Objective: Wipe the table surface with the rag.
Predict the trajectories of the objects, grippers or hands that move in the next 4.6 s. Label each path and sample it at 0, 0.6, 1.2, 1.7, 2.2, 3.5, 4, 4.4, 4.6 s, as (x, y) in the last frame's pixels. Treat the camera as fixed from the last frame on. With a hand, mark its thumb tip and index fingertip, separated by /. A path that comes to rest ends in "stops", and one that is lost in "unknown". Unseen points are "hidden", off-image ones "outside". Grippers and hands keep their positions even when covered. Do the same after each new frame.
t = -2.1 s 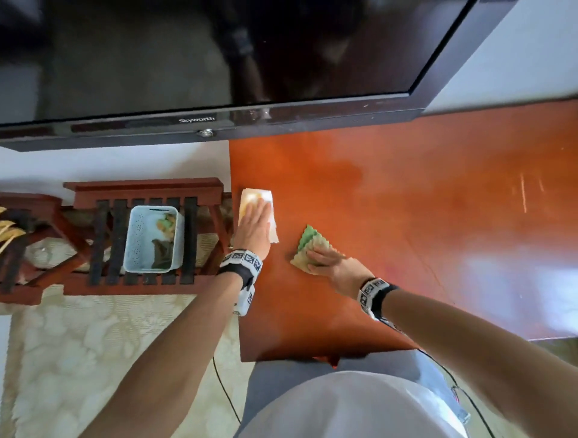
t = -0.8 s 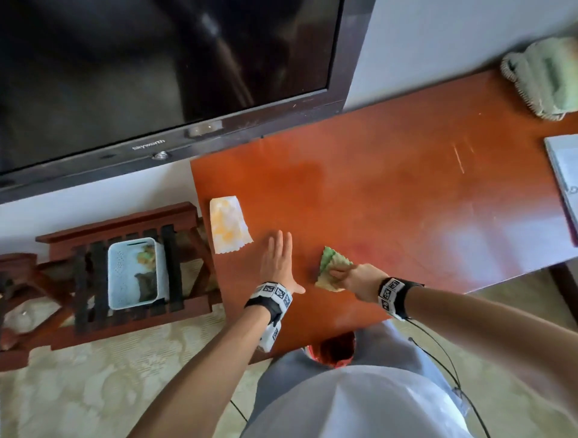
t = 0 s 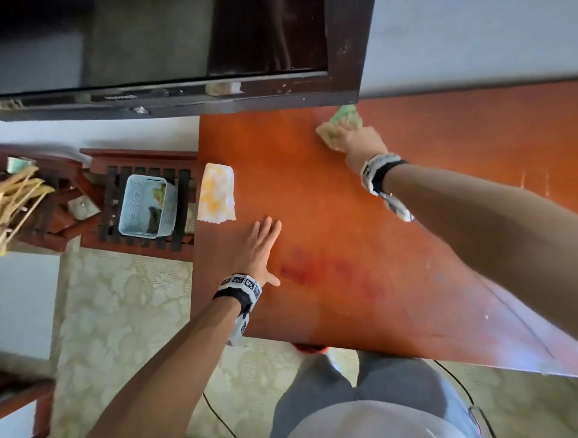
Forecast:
green and tan rag: (340, 126) (333, 316) (302, 309) (422, 330) (331, 284) (371, 104) (384, 133) (409, 267) (415, 304)
left hand: (280, 284)/(277, 221) (287, 299)/(283, 244) (279, 336)/(265, 294) (321, 347)/(304, 290) (321, 347)/(304, 290) (343, 268)/(319, 206) (343, 268)/(318, 205) (364, 285)/(348, 216) (376, 293)/(364, 221)
right hand: (350, 146)/(332, 134) (354, 349)/(331, 339) (319, 333)/(296, 324) (451, 362)/(413, 343) (355, 302)/(328, 299) (381, 130)/(368, 118) (403, 157)/(377, 150) (436, 291)/(407, 284) (431, 322)/(409, 315)

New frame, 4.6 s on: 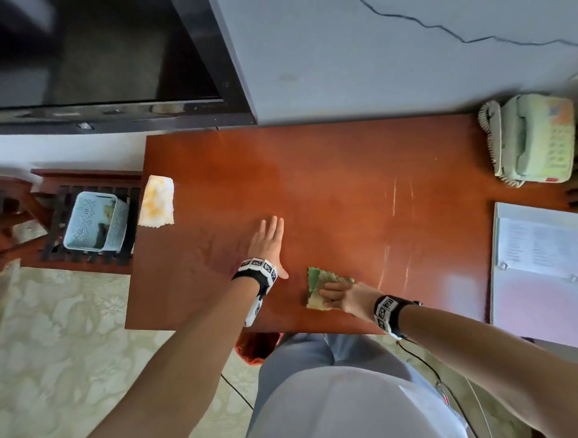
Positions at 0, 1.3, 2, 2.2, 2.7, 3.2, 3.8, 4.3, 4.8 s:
green and tan rag: (323, 288) (332, 147) (371, 313) (372, 308) (363, 144) (370, 147) (387, 309) (405, 299) (404, 141)
left hand: (289, 278)/(278, 219) (291, 268)/(286, 211) (326, 291)/(326, 229) (333, 268)/(332, 206) (331, 259)/(330, 200) (330, 258)/(328, 200) (351, 293)/(353, 236) (372, 269)/(373, 207) (371, 255)/(370, 196)
right hand: (335, 301)/(320, 298) (339, 166)/(330, 158) (392, 352)/(375, 342) (385, 322)/(366, 324) (364, 155)/(366, 154) (373, 164)/(369, 162) (407, 328)/(381, 324) (428, 321)/(407, 317) (403, 157)/(399, 151)

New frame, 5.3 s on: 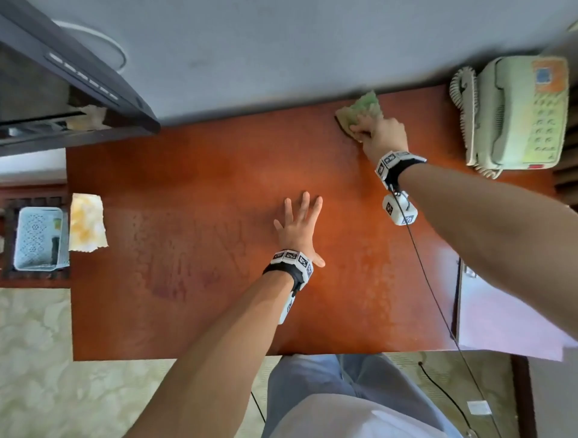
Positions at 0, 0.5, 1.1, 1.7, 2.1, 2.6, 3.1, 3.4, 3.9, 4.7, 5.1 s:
green and tan rag: (358, 116) (397, 276) (398, 261) (386, 90) (404, 164) (417, 330) outside outside (572, 334) (518, 304) (550, 279)
pink and white ring binder: (512, 303) (512, 303) (512, 303) (512, 303) (512, 303) (512, 303) (512, 303) (524, 293) outside outside outside
left hand: (323, 268)/(319, 200) (329, 278)/(327, 207) (357, 247)/(358, 176) (358, 244)/(360, 174) (358, 244)/(362, 173) (373, 268)/(373, 216) (488, 333)/(491, 286) (480, 355)/(494, 312) (574, 339)/(560, 328) outside outside
right hand: (358, 135)/(356, 125) (399, 302)/(389, 291) (404, 282)/(391, 278) (383, 106)/(382, 99) (406, 185)/(397, 176) (430, 353)/(414, 350) outside outside (558, 350)/(556, 335) (522, 333)/(511, 323) (548, 304)/(534, 297)

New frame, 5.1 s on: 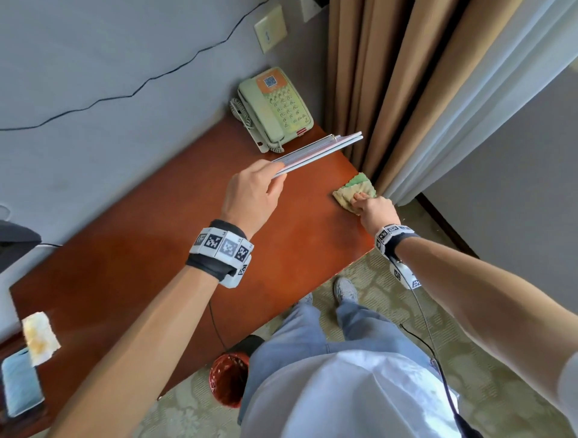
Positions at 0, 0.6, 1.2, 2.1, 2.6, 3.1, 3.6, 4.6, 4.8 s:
green and tan rag: (353, 192) (274, 242) (326, 157) (329, 153) (286, 209) (398, 200) (335, 163) (263, 167) (288, 153)
pink and white ring binder: (314, 152) (317, 146) (312, 141) (309, 132) (310, 136) (321, 196) (318, 210) (327, 204) (323, 211)
left hand: (281, 172)/(282, 164) (279, 166)/(281, 158) (268, 160)/(271, 153) (270, 154)/(270, 147) (278, 162)/(279, 154) (313, 266)/(318, 257) (306, 253)/(304, 205) (309, 245)/(312, 207) (301, 227)/(315, 203)
right hand: (363, 209)/(355, 209) (289, 253)/(276, 246) (333, 172)/(326, 166) (335, 167)/(329, 160) (290, 221)/(278, 216) (396, 202)/(403, 197) (338, 163)/(337, 158) (280, 171)/(265, 168) (305, 148)/(291, 148)

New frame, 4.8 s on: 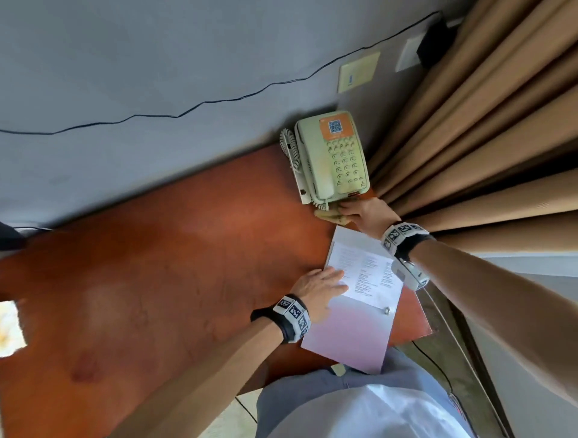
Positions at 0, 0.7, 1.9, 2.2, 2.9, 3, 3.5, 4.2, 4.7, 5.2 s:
green and tan rag: (332, 215) (364, 203) (355, 204) (355, 196) (331, 152) (322, 131) (270, 215) (275, 246) (282, 154) (325, 131)
pale green desk telephone: (329, 157) (329, 157) (329, 157) (330, 150) (252, 213) (239, 221) (206, 200) (213, 192) (224, 192) (271, 171)
left hand: (325, 304)/(347, 281) (317, 328)/(340, 282) (300, 185)/(296, 187) (302, 180)/(299, 183) (209, 234)/(221, 239) (197, 246)/(209, 252) (164, 238)/(182, 236) (173, 234)/(187, 230) (188, 235)/(202, 231) (235, 204)/(247, 202)
right hand: (352, 216)/(337, 211) (390, 211)/(374, 199) (364, 218)/(352, 211) (362, 209)/(349, 201) (338, 167)/(329, 158) (331, 147)/(324, 139) (290, 222)/(273, 221) (295, 254)/(272, 249) (299, 164)/(286, 164) (343, 143)/(327, 137)

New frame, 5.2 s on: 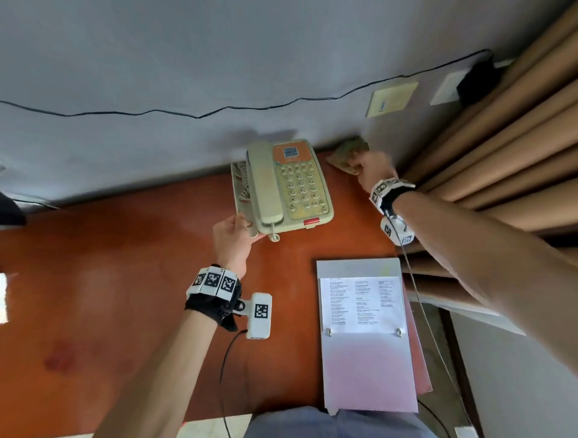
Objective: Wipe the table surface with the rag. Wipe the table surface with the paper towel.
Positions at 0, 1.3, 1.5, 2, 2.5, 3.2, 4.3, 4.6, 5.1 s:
green and tan rag: (348, 155) (321, 262) (272, 293) (161, 371) (79, 353) (2, 337) outside outside outside
stained white paper towel: (3, 299) (3, 299) (3, 299) (3, 299) (3, 299) (3, 299) (0, 309) outside outside
pale green desk telephone: (285, 187) (337, 186) (337, 186) (337, 186) (337, 186) (337, 186) (337, 186) (337, 186) hidden
left hand: (242, 217)/(255, 216) (315, 253)/(304, 246) (261, 300)/(258, 279) (128, 392)/(141, 371) outside outside outside outside outside
right hand: (364, 170)/(348, 161) (327, 265)/(324, 253) (268, 309)/(272, 274) (157, 385)/(156, 361) (80, 369)/(79, 350) (5, 346)/(12, 340) outside outside outside

